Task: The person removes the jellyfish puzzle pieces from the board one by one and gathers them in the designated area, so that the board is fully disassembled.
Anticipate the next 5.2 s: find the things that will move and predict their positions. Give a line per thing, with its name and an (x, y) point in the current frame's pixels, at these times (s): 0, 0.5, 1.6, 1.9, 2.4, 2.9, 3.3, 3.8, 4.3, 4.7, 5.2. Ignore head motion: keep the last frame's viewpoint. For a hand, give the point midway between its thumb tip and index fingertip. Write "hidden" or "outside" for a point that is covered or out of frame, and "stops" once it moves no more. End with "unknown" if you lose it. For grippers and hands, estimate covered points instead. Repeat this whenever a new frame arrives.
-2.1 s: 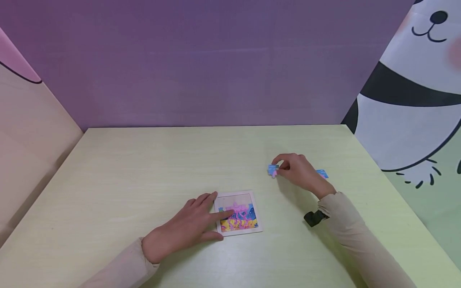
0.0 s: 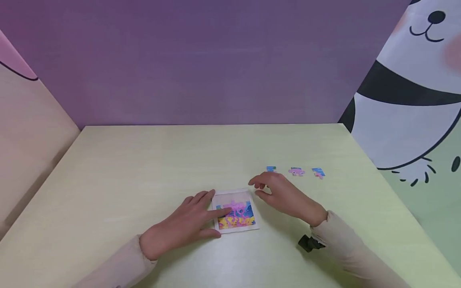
pink and dark blue edge puzzle piece: (246, 209) (246, 209) (245, 209) (245, 209) (245, 207) (247, 206) (248, 205) (253, 202) (274, 192) (293, 185) (308, 186)
right hand: (261, 187) (254, 204) (253, 208) (254, 207) (254, 206) (256, 205) (257, 203) (262, 200) (281, 191) (300, 184) (314, 183)

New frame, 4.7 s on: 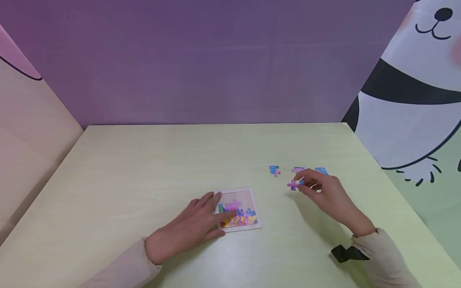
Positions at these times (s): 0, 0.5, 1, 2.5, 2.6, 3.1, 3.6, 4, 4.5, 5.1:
pink and dark blue edge puzzle piece: (295, 184) (311, 185) (320, 186) (325, 189) stops
right hand: (302, 183) (317, 182) (325, 184) (331, 186) (331, 187) (329, 178) (293, 177) (261, 186) (249, 197) (245, 200)

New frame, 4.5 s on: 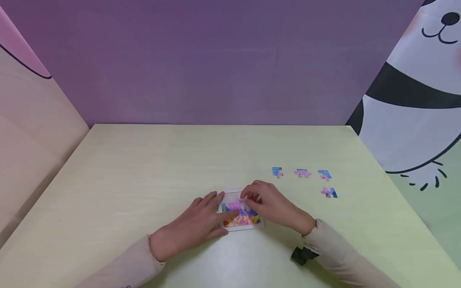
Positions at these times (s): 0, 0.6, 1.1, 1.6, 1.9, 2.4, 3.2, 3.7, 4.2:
pink and purple center puzzle piece: (239, 206) (239, 206) (238, 207) (239, 206) (239, 207) (239, 207) (244, 205) (250, 204) (263, 196)
right hand: (252, 199) (249, 201) (248, 203) (249, 204) (250, 204) (251, 203) (254, 198) (258, 197) (271, 191)

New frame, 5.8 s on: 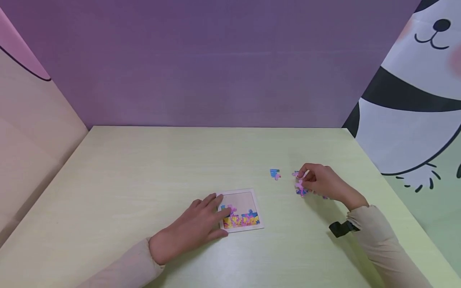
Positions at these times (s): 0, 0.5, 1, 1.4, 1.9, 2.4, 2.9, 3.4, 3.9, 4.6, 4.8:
right hand: (306, 181) (305, 183) (304, 186) (303, 186) (298, 183) (274, 192) (243, 204) (240, 210) (240, 210) (242, 207) (243, 206)

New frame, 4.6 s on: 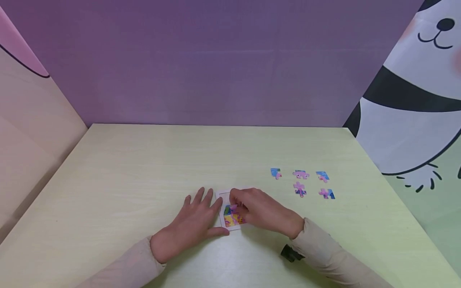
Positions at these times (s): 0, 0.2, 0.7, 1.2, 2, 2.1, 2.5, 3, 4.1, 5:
green and pink edge puzzle piece: (230, 210) (231, 208) (236, 206) (247, 201) (268, 189) (270, 188) (275, 187) (280, 187) stops
right hand: (243, 207) (244, 205) (248, 204) (259, 200) (279, 188) (280, 187) (285, 186) (288, 185) (285, 185) (266, 206)

